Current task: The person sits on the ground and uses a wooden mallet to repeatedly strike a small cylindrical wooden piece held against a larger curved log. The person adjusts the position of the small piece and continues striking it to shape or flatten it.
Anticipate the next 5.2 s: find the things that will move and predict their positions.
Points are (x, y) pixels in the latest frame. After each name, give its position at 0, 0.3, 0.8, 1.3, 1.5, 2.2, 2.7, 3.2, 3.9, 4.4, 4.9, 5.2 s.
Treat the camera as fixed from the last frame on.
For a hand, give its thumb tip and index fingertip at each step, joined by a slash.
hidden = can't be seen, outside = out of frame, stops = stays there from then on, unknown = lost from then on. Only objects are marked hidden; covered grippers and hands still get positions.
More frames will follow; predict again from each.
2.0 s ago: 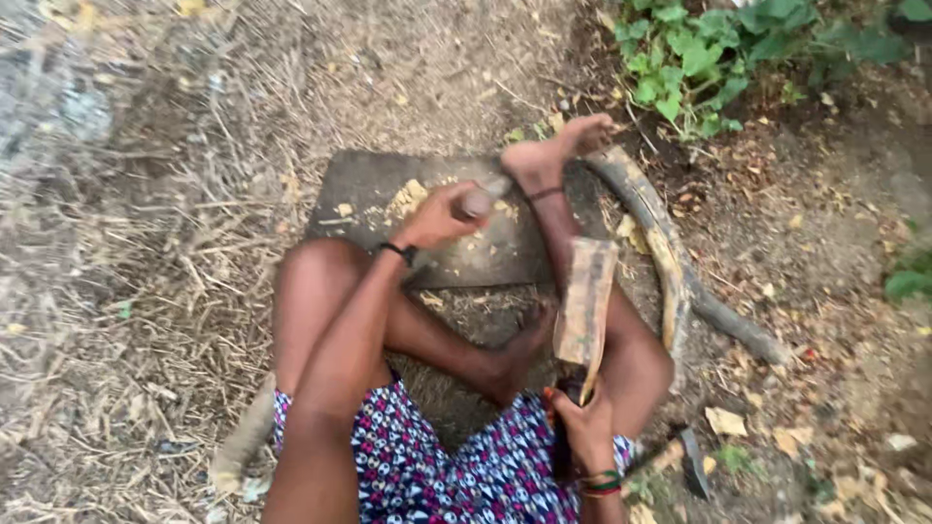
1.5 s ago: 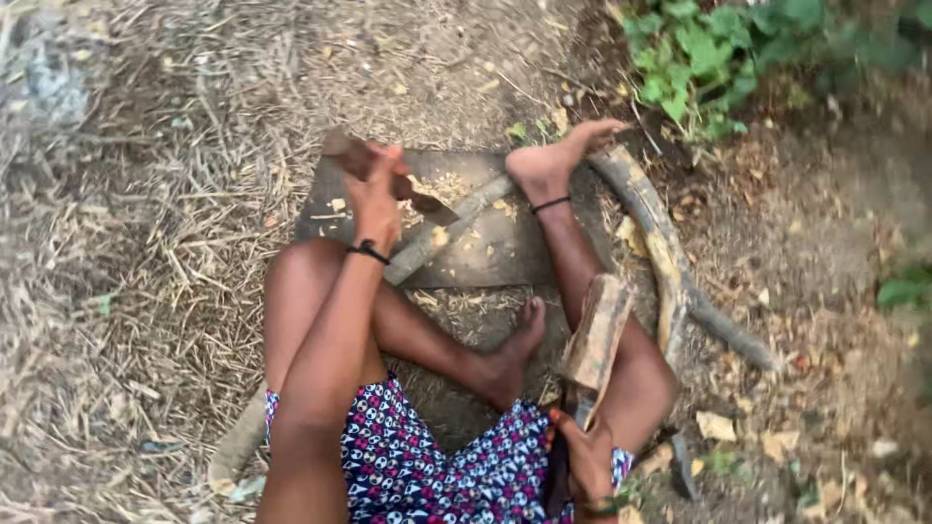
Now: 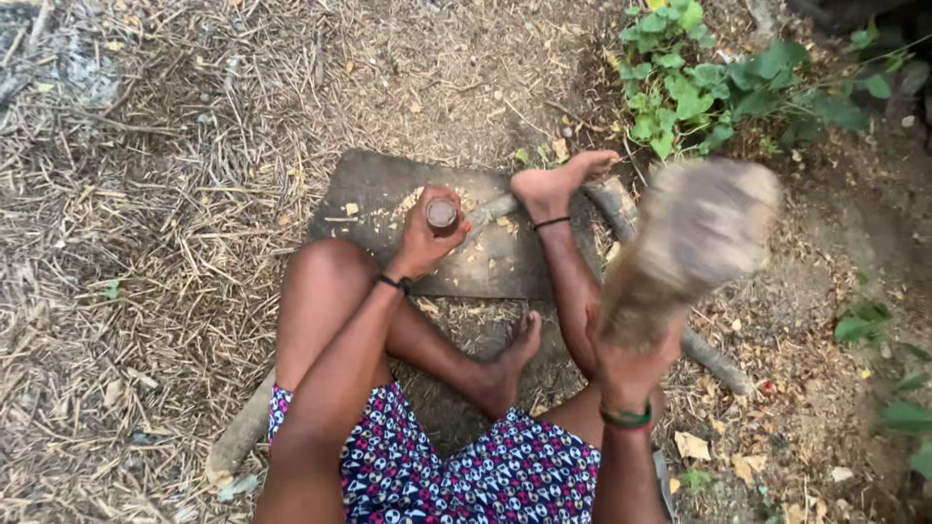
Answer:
wooden mallet: (677, 262) (538, 264) (521, 247) (516, 271) (523, 284) (498, 284) (499, 256) (534, 204) (520, 269) (524, 228) (526, 251) (514, 254)
chisel with round wooden handle: (441, 215) (434, 227) hidden hidden hidden hidden hidden hidden hidden (392, 207) (404, 218) (398, 214)
left hand: (468, 226)/(452, 205) (461, 239)/(456, 214) (436, 225)/(425, 204) (450, 248)/(441, 228) (442, 245)/(433, 225) (439, 241)/(429, 224) (435, 244)/(426, 228) (432, 247)/(422, 233) (418, 244)/(408, 233) (426, 211)/(413, 202) (432, 230)/(428, 215) (432, 235)/(427, 211)
right hand: (588, 310)/(662, 292) (564, 300)/(616, 264) (598, 296)/(654, 245) (585, 285)/(584, 253) (588, 337)/(610, 284) (589, 289)/(584, 257) (570, 267)/(565, 236) (620, 291)/(701, 251) (590, 327)/(636, 267) (552, 302)/(582, 255) (546, 321)/(587, 287) (541, 324)/(581, 277)

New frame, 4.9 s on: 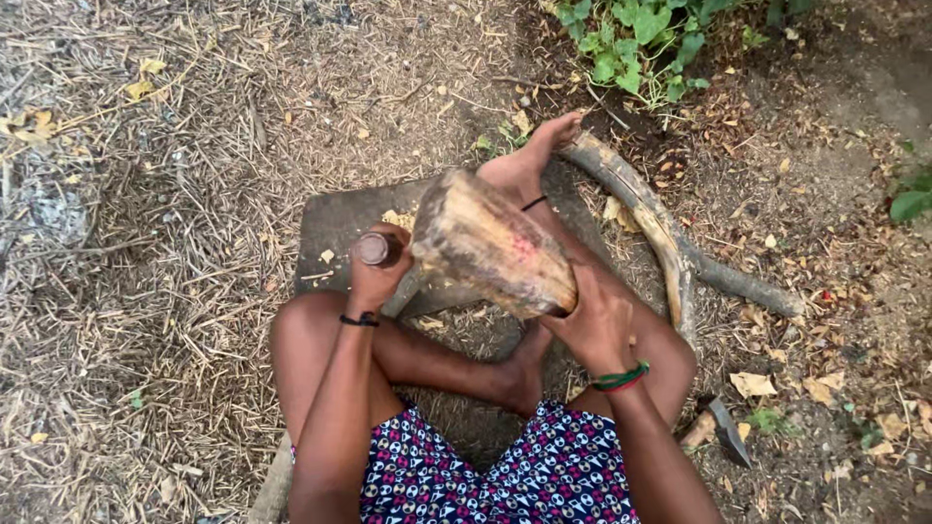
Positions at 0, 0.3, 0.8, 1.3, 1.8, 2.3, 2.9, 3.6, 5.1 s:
wooden mallet: (499, 249) (484, 257) (466, 253) (385, 336) (462, 301) (336, 273) (427, 230) (408, 268) (399, 272)
left hand: (411, 254)/(401, 241) (415, 257)/(403, 236) (401, 273)/(395, 255) (383, 277)/(374, 262) (386, 269)/(377, 254) (391, 253)/(383, 238) stops
right hand: (540, 312)/(570, 268) (533, 318)/(556, 261) (541, 305)/(572, 245) (539, 299)/(598, 233) (539, 279)/(524, 260) (515, 283)/(574, 201) (582, 242)/(658, 177) (575, 262)/(591, 223) (557, 272)/(592, 201)

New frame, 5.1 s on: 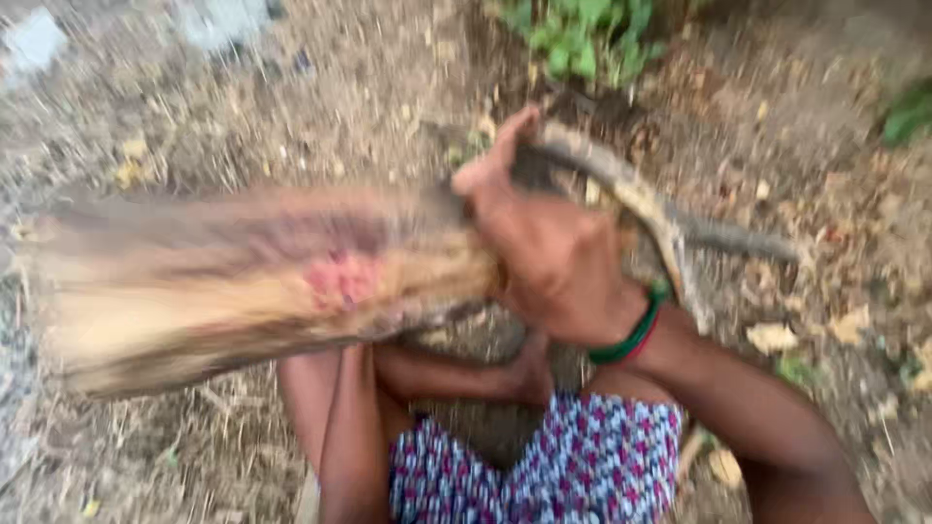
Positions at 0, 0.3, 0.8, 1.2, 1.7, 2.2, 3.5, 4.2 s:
wooden mallet: (299, 279) (356, 246) (362, 227) (417, 248) (506, 280) (501, 307) stops
chisel with round wooden handle: hidden hidden hidden hidden (349, 245) (341, 239) (347, 264) (377, 270)
left hand: (370, 265)/(361, 251) (374, 269)/(366, 256) (380, 277)/(372, 262) (378, 263)/(370, 248) (373, 230)/(367, 230) (371, 227)/(358, 232) (385, 251)/(371, 253) (411, 264)/(398, 260)
right hand: (473, 247)/(469, 170) (481, 252)/(478, 178) (510, 250)/(515, 172) (492, 264)/(473, 221) (525, 338)/(546, 307) (494, 163)/(514, 154) (494, 357)/(515, 310) (493, 357)/(512, 310)

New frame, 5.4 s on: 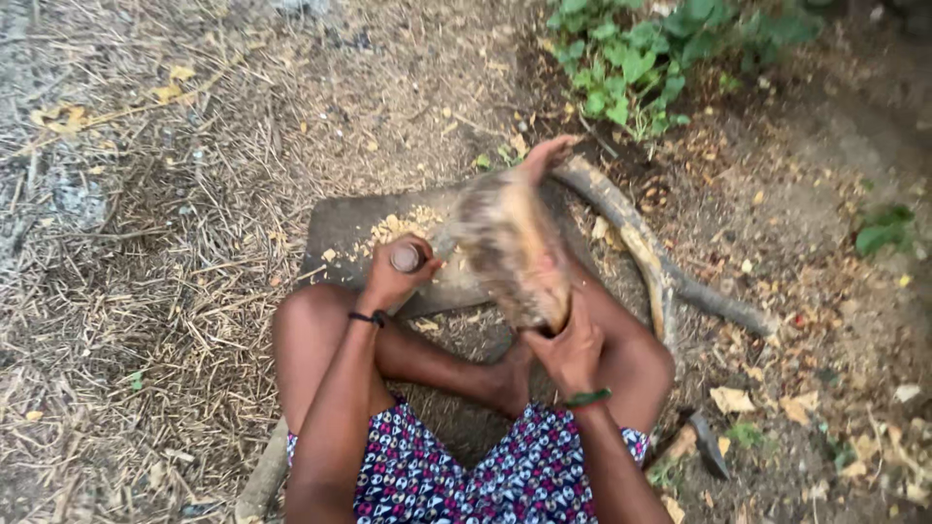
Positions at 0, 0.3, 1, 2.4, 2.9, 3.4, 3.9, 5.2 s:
wooden mallet: (518, 262) (498, 226) (459, 267) (430, 243) (438, 321) (469, 293) (368, 328) (495, 309)
chisel with round wooden handle: (406, 258) hidden hidden hidden hidden hidden hidden (395, 277)
left hand: (436, 264)/(428, 258) (439, 268)/(430, 257) (418, 267)/(411, 262) (413, 273)/(407, 270) (412, 280)/(407, 276) (411, 282)/(405, 279) (409, 269)/(404, 266) (429, 275)/(419, 271)
right hand: (520, 329)/(559, 286) (517, 307)/(581, 239) (532, 310)/(575, 239) (573, 298)/(632, 239) (537, 310)/(531, 269) (525, 289)/(512, 257) (532, 298)/(593, 235) (487, 366)/(519, 321)

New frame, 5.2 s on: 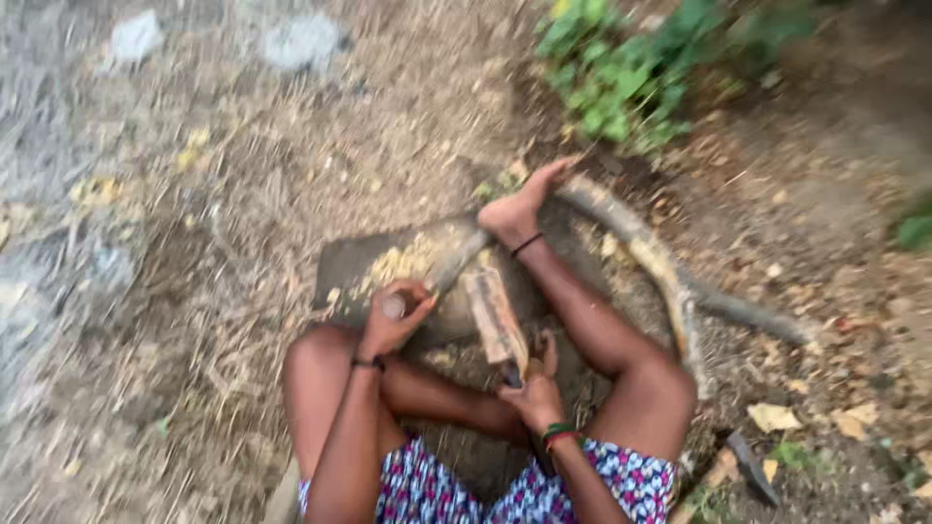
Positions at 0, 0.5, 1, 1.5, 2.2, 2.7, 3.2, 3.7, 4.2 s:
wooden mallet: (499, 329) (482, 336) (482, 336) (482, 336) (482, 336) (482, 336) (482, 336) (482, 336) (489, 348)
chisel with round wooden handle: (398, 304) (372, 285) (398, 286) (383, 286) (383, 284) (385, 284) (335, 294) (358, 287) (428, 286)
left hand: (431, 299)/(421, 296) (404, 277)/(394, 279) (432, 280)/(422, 277) (416, 280)/(404, 276) (416, 276)/(404, 273) (415, 282)/(405, 280) (370, 276)/(356, 275) (393, 278)/(381, 275) (449, 284)/(437, 274)
right hand: (495, 387)/(524, 339) (489, 194)/(560, 159) (493, 185)/(566, 150) (494, 178)/(567, 151) (503, 218)/(555, 186) (482, 176)/(546, 149) (411, 309)/(429, 280) (496, 336)/(513, 318) (485, 380)/(520, 350)

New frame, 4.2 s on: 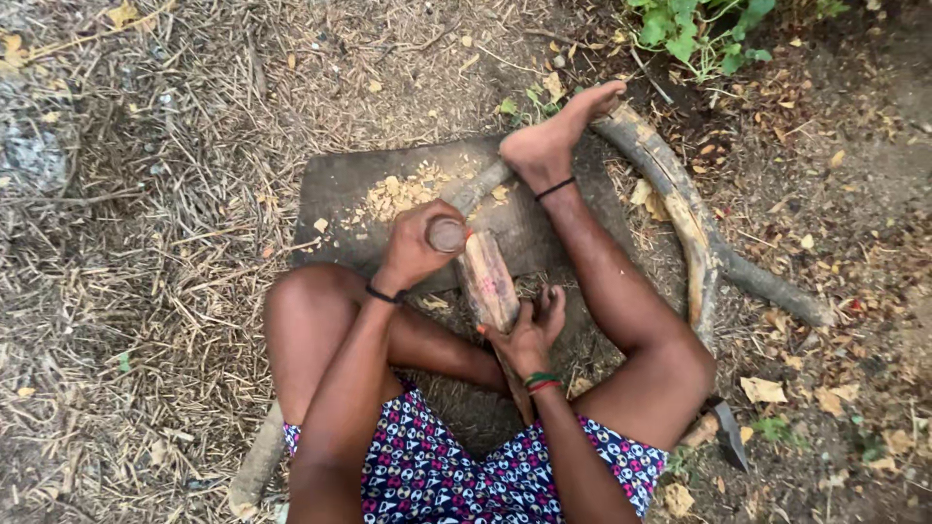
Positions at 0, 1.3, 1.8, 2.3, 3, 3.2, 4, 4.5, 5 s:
wooden mallet: (492, 298) (511, 289) (767, 302) (861, 338) (911, 425) outside (663, 254) (795, 337) (681, 474)
chisel with round wooden handle: (444, 234) (443, 215) (453, 216) (451, 206) (442, 227) (445, 227) (341, 165) (398, 191) (405, 208)
left hand: (468, 235)/(457, 222) (474, 225)/(464, 211) (481, 224)/(466, 211) (475, 218)/(462, 204) (471, 234)/(456, 223) (473, 234)/(460, 221) (380, 156)/(365, 158) (428, 183)/(408, 174) (449, 210)/(427, 200)
right hand: (483, 330)/(522, 302) (489, 324)/(546, 290) (605, 329)/(673, 307) (621, 271)/(656, 275) (762, 367)/(770, 302) outside (617, 324)/(687, 283) (545, 96)/(644, 57) (549, 94)/(648, 70)

